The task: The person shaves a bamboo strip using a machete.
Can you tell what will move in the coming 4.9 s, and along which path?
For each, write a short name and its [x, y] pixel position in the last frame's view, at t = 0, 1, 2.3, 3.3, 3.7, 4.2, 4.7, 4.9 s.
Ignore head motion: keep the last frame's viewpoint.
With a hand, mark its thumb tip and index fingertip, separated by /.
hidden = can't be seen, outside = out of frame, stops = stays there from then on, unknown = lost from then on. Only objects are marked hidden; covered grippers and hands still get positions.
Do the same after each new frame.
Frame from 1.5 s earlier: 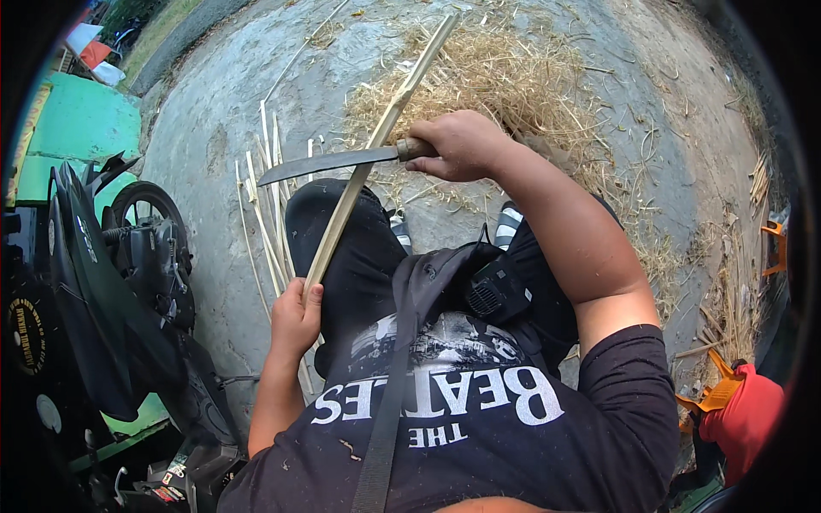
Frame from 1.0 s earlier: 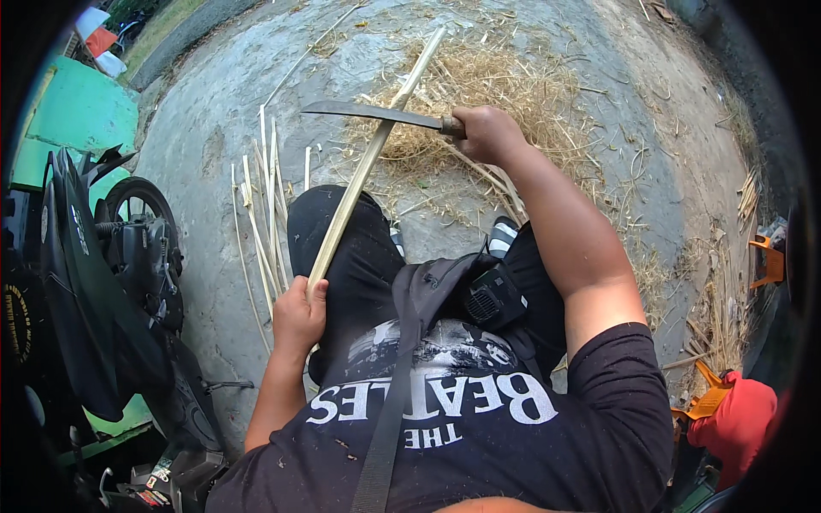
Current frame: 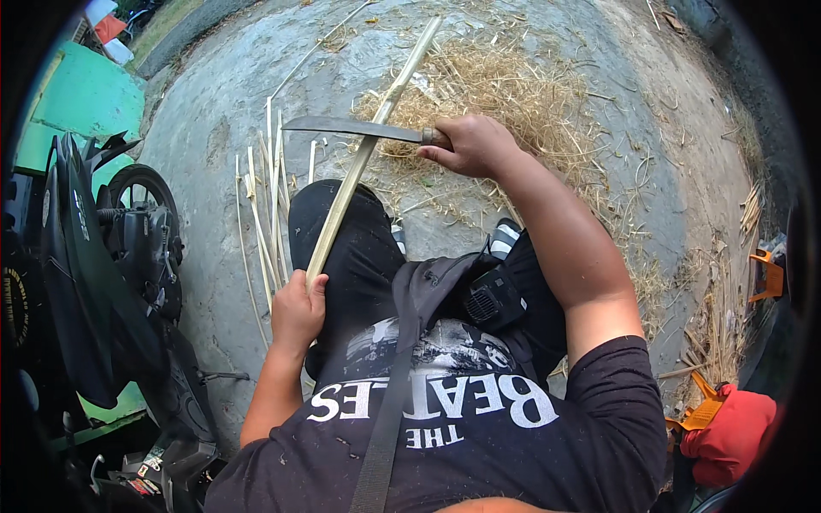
machete with wooden handle: [366, 128] [396, 112] [373, 110] [356, 135] [363, 111] [350, 135] [343, 171] [401, 89]
long bamboo strip: [366, 147] [365, 179] [378, 157] [376, 159] [380, 154] [373, 158] [369, 164] [384, 159]
left hand: [325, 274]/[306, 293] [306, 320]/[280, 315] [321, 287]/[305, 303] [317, 294]/[301, 311] [311, 291]/[302, 310] [310, 285]/[306, 306] [322, 288]/[306, 304] [322, 285]/[304, 301]
right hand: [420, 154]/[451, 144] [440, 138]/[467, 131] [420, 147]/[446, 142] [424, 160]/[448, 146] [420, 150]/[446, 140] [412, 166]/[440, 147] [427, 160]/[430, 152] [465, 135]/[464, 128]

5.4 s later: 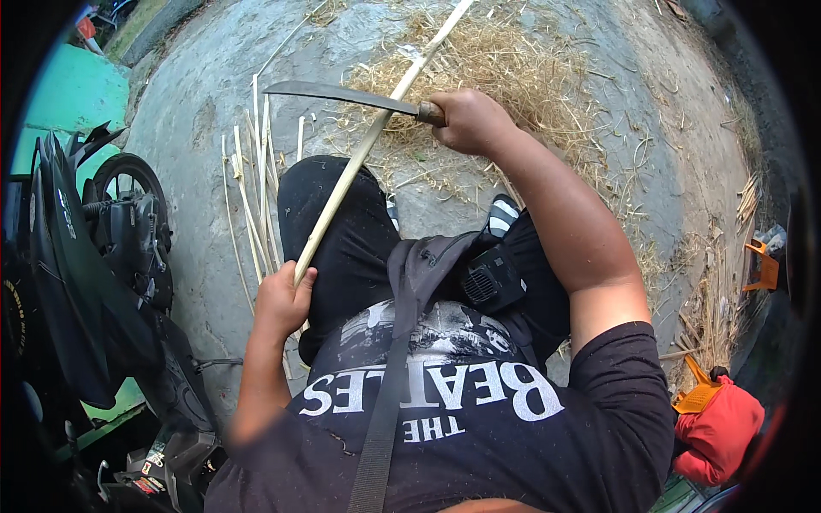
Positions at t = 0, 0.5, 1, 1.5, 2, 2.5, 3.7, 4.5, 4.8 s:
machete with wooden handle: [355, 96] [345, 121] [373, 73] [382, 63] [346, 96] [344, 145] [373, 64] [346, 93] [332, 126]
right hand: [439, 126]/[438, 119] [433, 126]/[437, 119] [446, 106]/[449, 102] [454, 102]/[458, 98] [429, 120]/[433, 115] [426, 137]/[428, 130] [441, 107]/[445, 105] [433, 117]/[435, 111] [423, 131]/[429, 125]

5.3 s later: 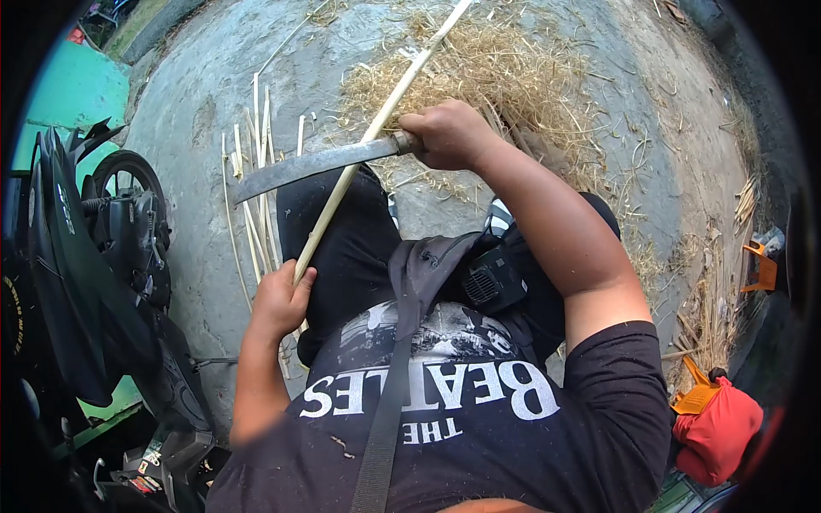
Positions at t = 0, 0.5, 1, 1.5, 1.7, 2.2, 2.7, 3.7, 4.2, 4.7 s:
machete with wooden handle: [326, 159] [331, 146] [368, 80] [401, 47] [364, 72] [348, 148] [363, 106] [364, 104] [345, 117] [328, 185]
long bamboo strip: [369, 135] [371, 137] [374, 137] [368, 134] [358, 140] [366, 157] [365, 154] [369, 155] stops
left hand: [313, 269]/[297, 284] [316, 268]/[298, 286] [319, 264]/[301, 280] [316, 268]/[300, 284] [309, 284]/[295, 299] [300, 302]/[293, 318] [299, 302]/[294, 318] [309, 300]/[297, 312] stops
right hand: [416, 138]/[419, 134] [422, 140]/[420, 132] [438, 119]/[443, 116] [454, 98]/[463, 98] [447, 101]/[455, 97] [438, 139]/[437, 130] [444, 124]/[446, 118] [444, 124]/[445, 119] [428, 126]/[433, 122] [409, 149]/[415, 144]

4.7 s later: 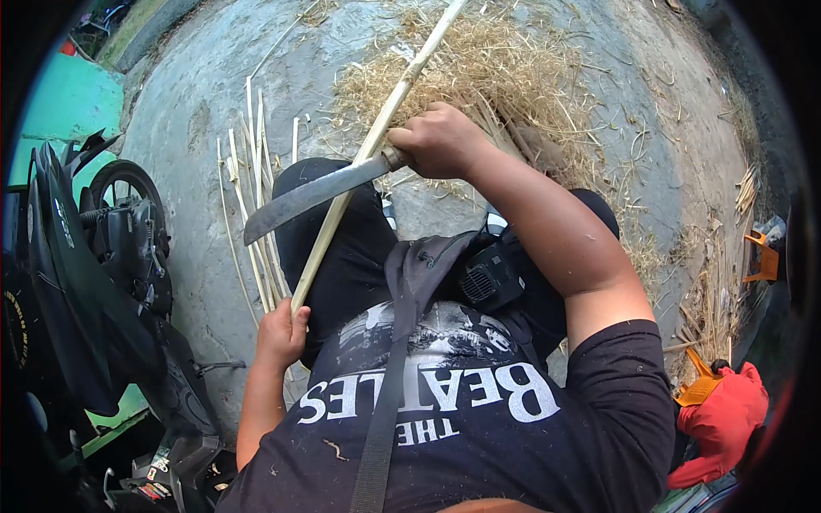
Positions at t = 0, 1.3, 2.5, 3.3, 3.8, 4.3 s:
machete with wooden handle: [323, 189] [357, 77] [351, 116] [362, 80] [454, 18] [383, 68]
long bamboo strip: [366, 151] [366, 143] [371, 138] [375, 129] [366, 138] [360, 136]
left hand: [307, 306]/[297, 315] [311, 299]/[296, 307] [309, 290]/[293, 303] [306, 285]/[289, 298] [288, 300]/[276, 317] [294, 293]/[296, 309]
right hand: [404, 149]/[410, 144] [442, 99]/[452, 100] [440, 97]/[448, 98] [452, 93]/[458, 94] [498, 74]/[501, 71] [462, 99]/[464, 96]

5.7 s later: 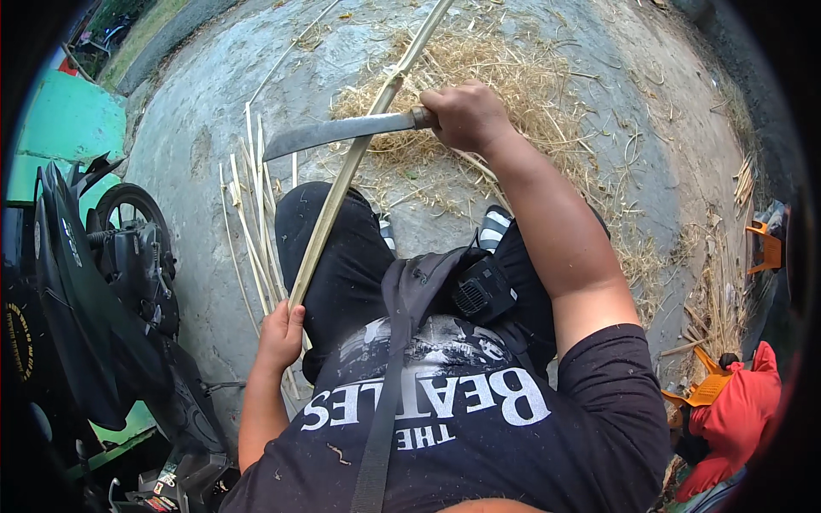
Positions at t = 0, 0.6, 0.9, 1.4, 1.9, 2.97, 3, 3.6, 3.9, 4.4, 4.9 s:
machete with wooden handle: [349, 127] [444, 20] [368, 75] [340, 136] [342, 127] [329, 131] [327, 131] [326, 109] [367, 80] [378, 89] [369, 99]
long bamboo strip: [355, 151] [358, 145] [359, 140] [354, 147] [359, 171] [345, 165] [345, 164] [334, 161] [345, 143] [351, 140] [350, 164]
left hand: [301, 304]/[297, 317] [300, 301]/[296, 312] [305, 299]/[299, 310] [303, 304]/[294, 315] [298, 317]/[290, 316] [301, 300]/[296, 318] [302, 298]/[297, 317] [299, 302]/[294, 317] [289, 302]/[290, 318] [280, 297]/[279, 316] [280, 315]/[277, 336]
right hand: [433, 114]/[435, 109] [480, 78]/[483, 75] [449, 102]/[455, 102] [429, 118]/[430, 116] [434, 131]/[433, 122] [419, 141]/[417, 134] [419, 142]/[417, 135] [419, 123]/[418, 118] [439, 125]/[445, 116] [441, 118]/[453, 108] [443, 123]/[443, 114]

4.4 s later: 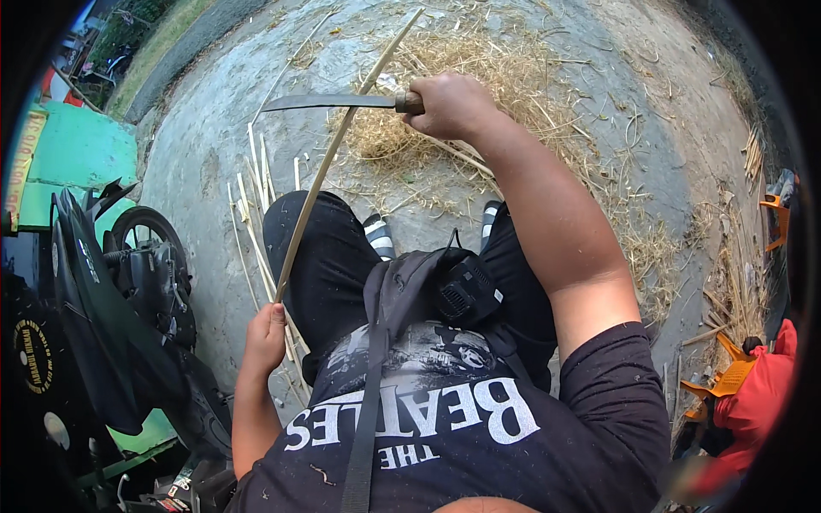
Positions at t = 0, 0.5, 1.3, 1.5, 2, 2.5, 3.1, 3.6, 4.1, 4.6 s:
machete with wooden handle: [344, 100] [339, 110] [335, 96] [297, 186] [310, 144] [308, 154] [299, 160] [306, 143] [331, 106] [322, 111]
long bamboo strip: [331, 151] [332, 174] [312, 183] [314, 188] [310, 193] [319, 193] [320, 191] [320, 193] [318, 181] [326, 181]
left hand: [275, 305]/[278, 324] [275, 321]/[275, 342] [276, 332]/[280, 349] [279, 334]/[281, 351] [282, 331]/[283, 346] [282, 330]/[281, 350] [288, 330]/[284, 345] [286, 328]/[283, 344] [283, 322]/[283, 340] [288, 327]/[287, 344]
right hand: [408, 118]/[420, 106] [413, 123]/[413, 114] [411, 138]/[404, 130] [388, 163]/[381, 156] [393, 146]/[392, 138] [392, 159]/[386, 152] [383, 162]/[380, 154] [392, 143]/[387, 137] [406, 124]/[404, 119] [407, 127]/[399, 122]

